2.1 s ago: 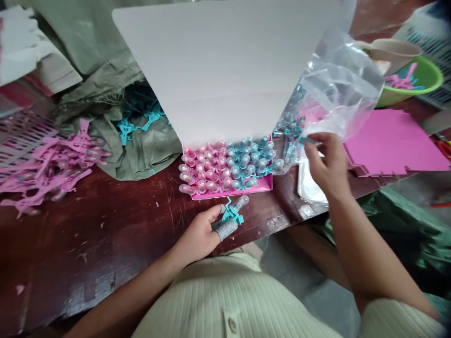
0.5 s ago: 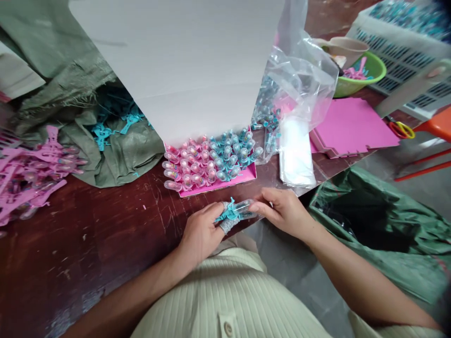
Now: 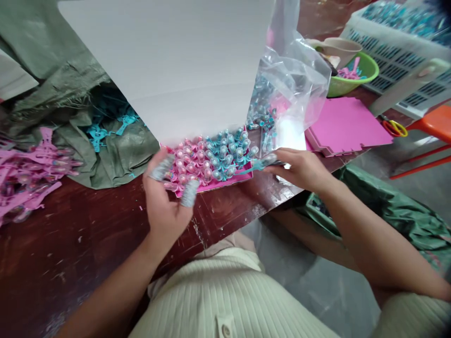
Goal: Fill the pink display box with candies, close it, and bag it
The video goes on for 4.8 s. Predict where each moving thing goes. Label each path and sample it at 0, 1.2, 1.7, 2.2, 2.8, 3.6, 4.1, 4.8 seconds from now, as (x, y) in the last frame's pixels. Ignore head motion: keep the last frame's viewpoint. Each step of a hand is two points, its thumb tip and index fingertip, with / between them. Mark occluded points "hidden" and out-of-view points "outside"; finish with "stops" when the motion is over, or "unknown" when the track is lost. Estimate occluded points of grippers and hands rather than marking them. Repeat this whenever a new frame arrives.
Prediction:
pink display box of candies: (209, 158) (207, 157) (211, 172) (212, 160) (213, 161) (217, 170) (213, 167) (218, 167)
left hand: (196, 184)/(174, 156) (110, 139)/(154, 127) (152, 194)/(150, 185) (150, 171)/(144, 178) (155, 187)/(158, 189) (163, 195)/(166, 197) (137, 161)/(129, 134) (198, 174)/(209, 162)

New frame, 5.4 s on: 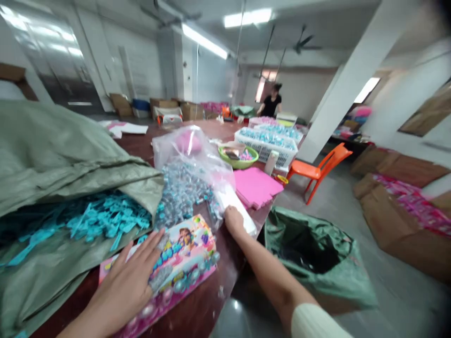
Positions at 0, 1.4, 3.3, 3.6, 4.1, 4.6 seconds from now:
pink display box of candies: (166, 270) outside outside outside outside outside
clear plastic packaging bag: (233, 207) (343, 279) (140, 243) outside outside outside
left hand: (145, 278)/(169, 247) (227, 214)/(227, 205) unknown
right hand: (225, 216)/(228, 212) (335, 206)/(320, 200) (319, 47)/(270, 71) (249, 244)/(249, 253) (237, 314)/(226, 280) (266, 330)/(253, 311)

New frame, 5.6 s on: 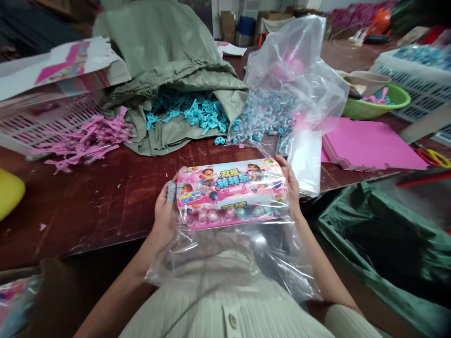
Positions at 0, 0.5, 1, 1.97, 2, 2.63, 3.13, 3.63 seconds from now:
pink display box of candies: (231, 194) (224, 192) (174, 94) (23, 92) (20, 92) (97, 71) (125, 83) (179, 92)
clear plastic packaging bag: (231, 235) (227, 220) (209, 144) (158, 145) (157, 144) (190, 146) (185, 139) (208, 149)
right hand: (283, 168)/(272, 171) (275, 151)/(268, 167) (302, 114)/(303, 126) (124, 141)/(145, 143) (123, 142)/(145, 145) (135, 137)/(161, 143) (151, 103)/(176, 121) (209, 86)/(204, 86)

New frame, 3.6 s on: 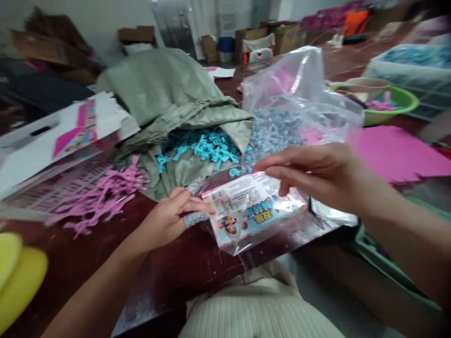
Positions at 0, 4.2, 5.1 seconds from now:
empty pink and white folding display box: (60, 136) (60, 136) (62, 148)

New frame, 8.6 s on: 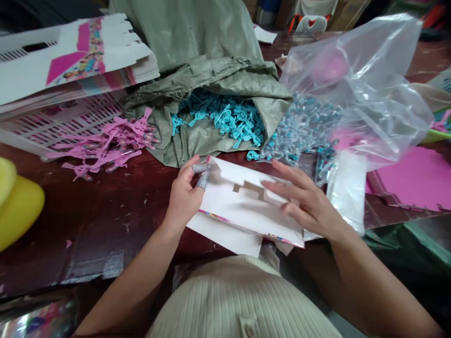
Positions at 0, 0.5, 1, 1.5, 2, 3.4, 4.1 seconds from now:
empty pink and white folding display box: (248, 205) (239, 206) (241, 210) (246, 212) (230, 185) (242, 180) (245, 180)
left hand: (205, 180)/(206, 167) (214, 215)/(214, 211) (221, 207)/(220, 197) (232, 220)/(224, 211) (271, 210)/(276, 209) (208, 192)/(210, 198) (213, 188)/(218, 196)
right hand: (274, 199)/(265, 180) (250, 195)/(253, 192) (254, 201)/(257, 196) (245, 188)/(257, 186) unknown

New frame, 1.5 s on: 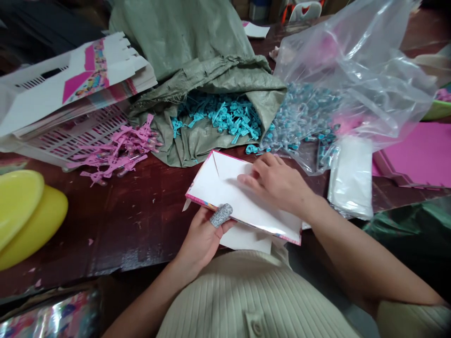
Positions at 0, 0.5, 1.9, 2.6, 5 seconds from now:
empty pink and white folding display box: (243, 199) (227, 176) (242, 173) (245, 173) (248, 153)
left hand: (229, 206)/(223, 200) (267, 196)/(272, 195) (210, 187)/(212, 192) (214, 183)/(220, 190) (240, 148)/(182, 75)

